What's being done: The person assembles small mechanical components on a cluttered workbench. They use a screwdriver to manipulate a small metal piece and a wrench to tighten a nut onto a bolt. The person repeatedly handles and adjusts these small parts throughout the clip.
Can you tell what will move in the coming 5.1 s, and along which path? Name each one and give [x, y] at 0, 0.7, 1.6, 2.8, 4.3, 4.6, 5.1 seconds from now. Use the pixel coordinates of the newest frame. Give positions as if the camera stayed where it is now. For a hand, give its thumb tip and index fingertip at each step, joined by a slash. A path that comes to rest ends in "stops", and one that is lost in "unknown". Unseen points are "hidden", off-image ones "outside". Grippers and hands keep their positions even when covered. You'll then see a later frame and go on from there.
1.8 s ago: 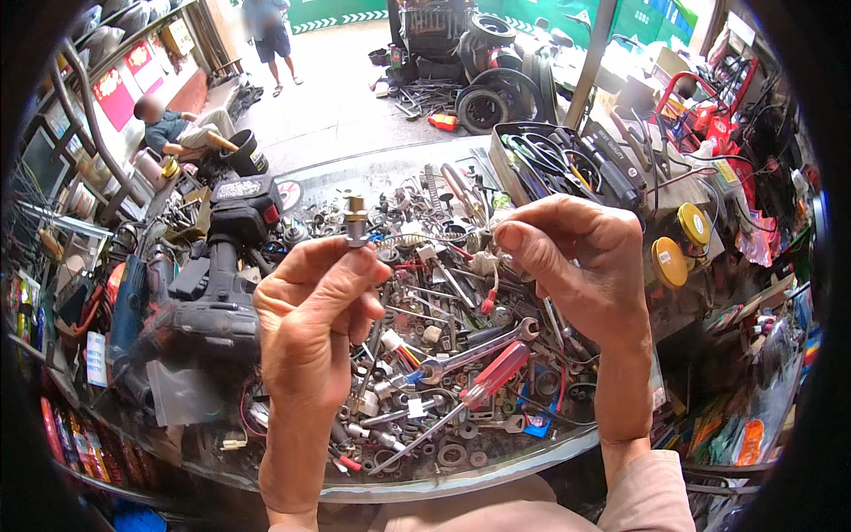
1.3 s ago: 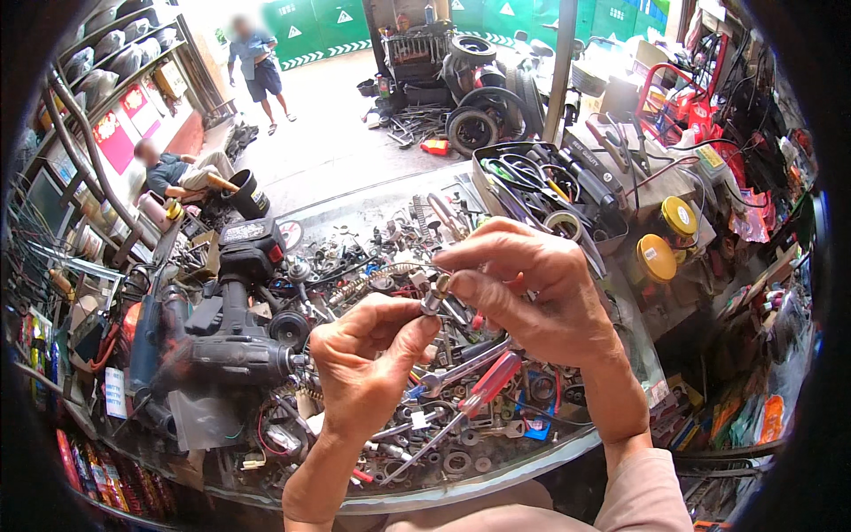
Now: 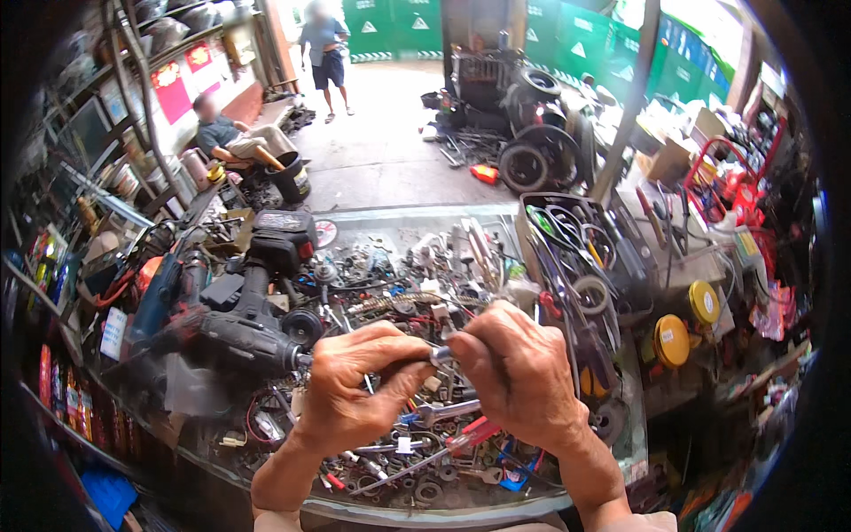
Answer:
small metal bolt with brass nut: [441, 355] [461, 351] [478, 351] [440, 357] [313, 281] [310, 273] [292, 280]
long red-handled screwdriver: [441, 451] [441, 451] [441, 451] [441, 451] [433, 450] [422, 414] [439, 364]
left hand: [428, 368]/[428, 352] [447, 371]/[450, 357] [452, 373]/[447, 356] [425, 373]/[432, 345] [287, 274]/[324, 262] [293, 281]/[319, 263] [270, 286]/[311, 266]
right hand: [458, 341]/[474, 344] [449, 356]/[461, 350] [455, 355]/[469, 355] [477, 348]/[474, 338] [423, 453]/[429, 449] [451, 423]/[451, 408] [450, 372]/[464, 366]

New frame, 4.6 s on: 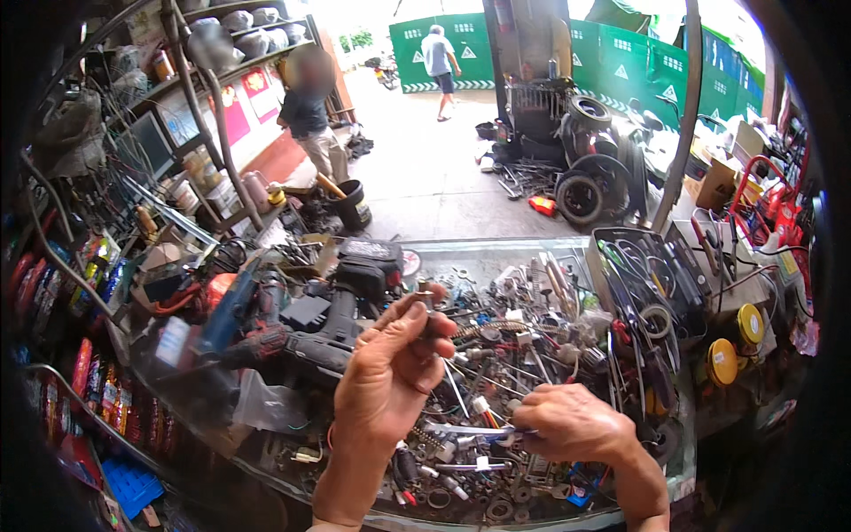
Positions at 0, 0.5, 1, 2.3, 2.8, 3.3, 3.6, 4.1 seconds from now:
small metal bolt with brass nut: [425, 301] [406, 307] [401, 299] [318, 261] [361, 277] [418, 293] [419, 292] [449, 305]
silver open-end wrench: [553, 421] [553, 421] [553, 421] [553, 421] [553, 421] [517, 430] [513, 430] [562, 376]
long red-handled screwdriver: [505, 432] [524, 386] [552, 398] [540, 398] [542, 380] [551, 375] stops
left hand: [411, 308]/[433, 292] [386, 312]/[423, 295] [378, 296]/[419, 287] [311, 284]/[345, 256] [348, 288]/[394, 264] [417, 313]/[433, 282] [425, 317]/[440, 293] [437, 328]/[468, 310]
right hand: [528, 441]/[529, 428] [529, 395]/[542, 389] [677, 307]/[682, 307] [564, 398]/[570, 386] [558, 392]/[556, 379] [538, 427]/[538, 427] [533, 431]/[533, 429] [549, 402]/[550, 392]

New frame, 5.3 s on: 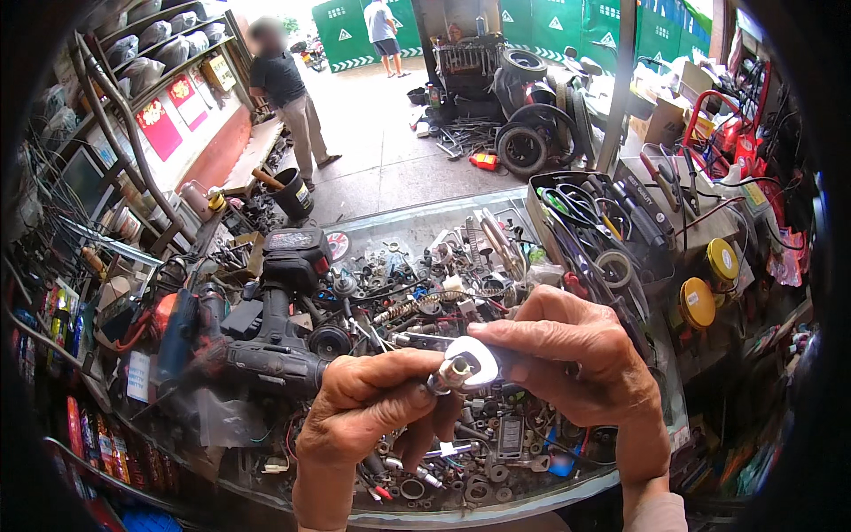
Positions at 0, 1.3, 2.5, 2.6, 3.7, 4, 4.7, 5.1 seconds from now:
small metal bolt with brass nut: [449, 375] [469, 383] [465, 365] [464, 365] [469, 363] [466, 359] [418, 313] [444, 327]
silver open-end wrench: [484, 363] [494, 377] [488, 366] [488, 366] [493, 362] [489, 360] [483, 330] [478, 351]
left hand: [421, 393]/[456, 362] [440, 391]/[454, 415] [448, 383]/[463, 384] [447, 382]/[463, 384] [453, 381]/[468, 381] [452, 377]/[465, 372] [415, 340]/[423, 332] [439, 349]/[436, 330]
right hand: [508, 372]/[482, 325] [513, 394]/[485, 354] [504, 381]/[479, 342] [503, 381]/[478, 342] [511, 377]/[489, 340] [505, 376]/[485, 338] [500, 356]/[494, 317] [486, 381]/[481, 343]

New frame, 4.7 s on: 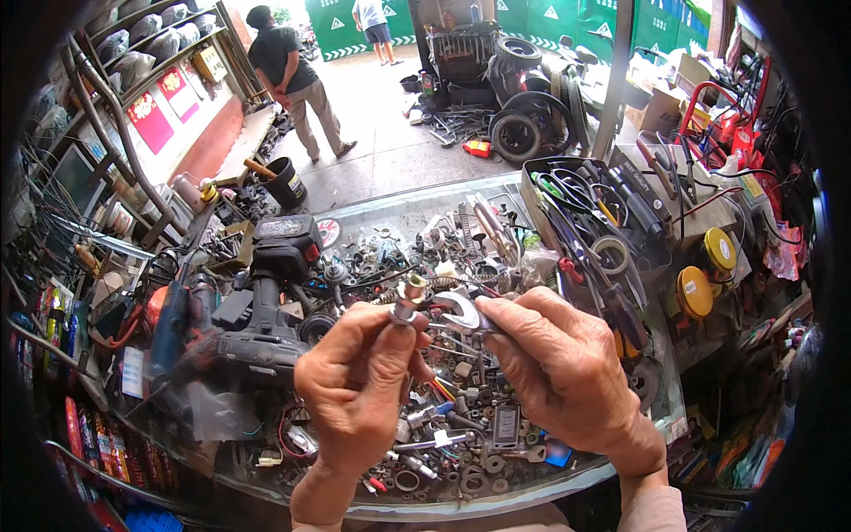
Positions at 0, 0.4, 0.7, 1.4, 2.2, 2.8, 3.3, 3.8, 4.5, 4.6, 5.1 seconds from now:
small metal bolt with brass nut: [408, 299] [436, 313] [451, 319] [463, 333] [424, 311] [473, 407] [469, 351] [473, 343] [477, 347] [472, 329] [466, 316]
silver open-end wrench: [476, 317] [471, 339] [462, 349] [476, 355] [495, 307] [508, 387] [497, 354] [497, 345] [501, 351] [496, 335] [487, 322]
left hand: [406, 327]/[414, 320] [431, 337]/[428, 317] [439, 341]/[431, 316] [456, 360]/[454, 343] [408, 336]/[427, 349] [443, 411]/[453, 427] [453, 369]/[468, 369] [455, 363]/[475, 365] [459, 370]/[477, 370] [462, 356]/[472, 352] [463, 335]/[453, 319]
right hand: [494, 344]/[487, 303] [480, 370]/[474, 331] [476, 379]/[467, 350] [494, 378]/[486, 348] [511, 336]/[496, 312] [528, 401]/[505, 370] [518, 377]/[498, 346] [516, 370]/[499, 344] [519, 369]/[499, 342] [512, 357]/[493, 333] [502, 348]/[490, 321]

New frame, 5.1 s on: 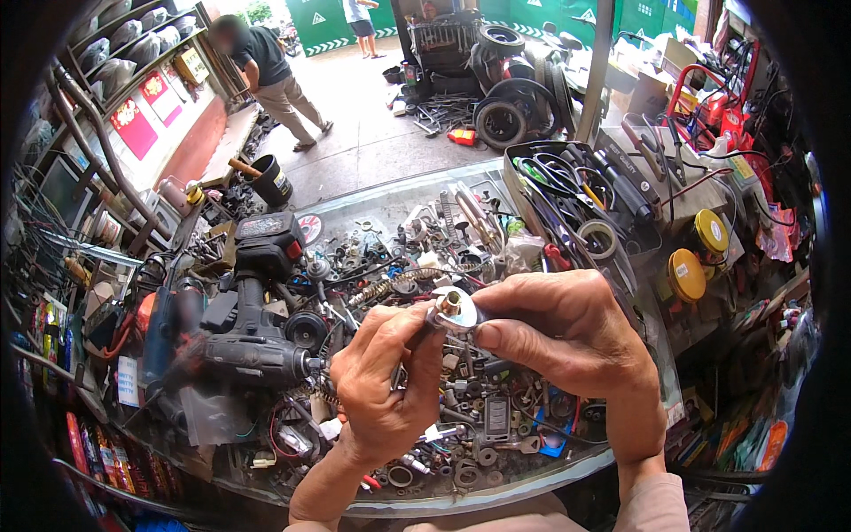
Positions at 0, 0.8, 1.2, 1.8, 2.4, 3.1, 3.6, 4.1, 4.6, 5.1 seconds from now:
small metal bolt with brass nut: [444, 309] [466, 319] [458, 336] [452, 332] [450, 334] [461, 335] [482, 344] [475, 344] [411, 293] [415, 284]
silver open-end wrench: [465, 314] [524, 286] [505, 300] [514, 320] [510, 322] [521, 319] [551, 317] [534, 330] [536, 335] [533, 352]
left hand: [442, 328]/[431, 312] [455, 342]/[459, 308] [448, 347]/[447, 320] [462, 347]/[447, 302] [452, 351]/[434, 297] [442, 347]/[439, 307] [463, 367]/[475, 339] [444, 369]/[464, 342] [398, 326]/[416, 308] [399, 318]/[414, 303]
right hand: [482, 341]/[469, 312] [478, 309]/[488, 325] [463, 321]/[458, 328] [460, 342]/[470, 329] [459, 340]/[468, 338] [475, 339]/[488, 331] [486, 338]/[506, 330] [469, 383]/[467, 334] [463, 398]/[454, 346] [465, 386]/[444, 341]

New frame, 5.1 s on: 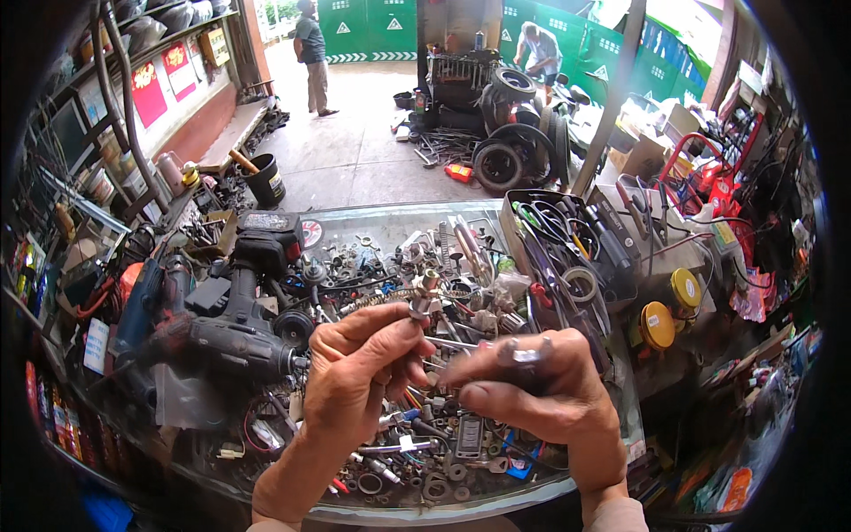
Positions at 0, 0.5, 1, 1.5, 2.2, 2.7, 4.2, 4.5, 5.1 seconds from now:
small metal bolt with brass nut: [424, 297] [461, 332] [459, 335] [455, 345] [453, 338] [444, 328] [418, 307] [429, 312] [455, 333]
silver open-end wrench: [525, 363] [541, 311] [540, 336] [529, 350] [520, 348] [521, 358] [532, 369] [519, 365] [516, 339]
left hand: [406, 325]/[419, 314] [446, 355]/[449, 336] [447, 355]/[451, 332] [450, 371]/[459, 347] [439, 356]/[440, 334] [434, 354]/[429, 332] [412, 333]/[413, 316] [419, 336]/[423, 321] [440, 354]/[440, 333]
right hand: [465, 387]/[449, 347] [484, 322]/[475, 315] [479, 343]/[471, 321] [472, 365]/[464, 336] [455, 369]/[447, 323] [455, 368]/[452, 341] [471, 372]/[451, 340] [463, 366]/[446, 325] [457, 351]/[467, 343]

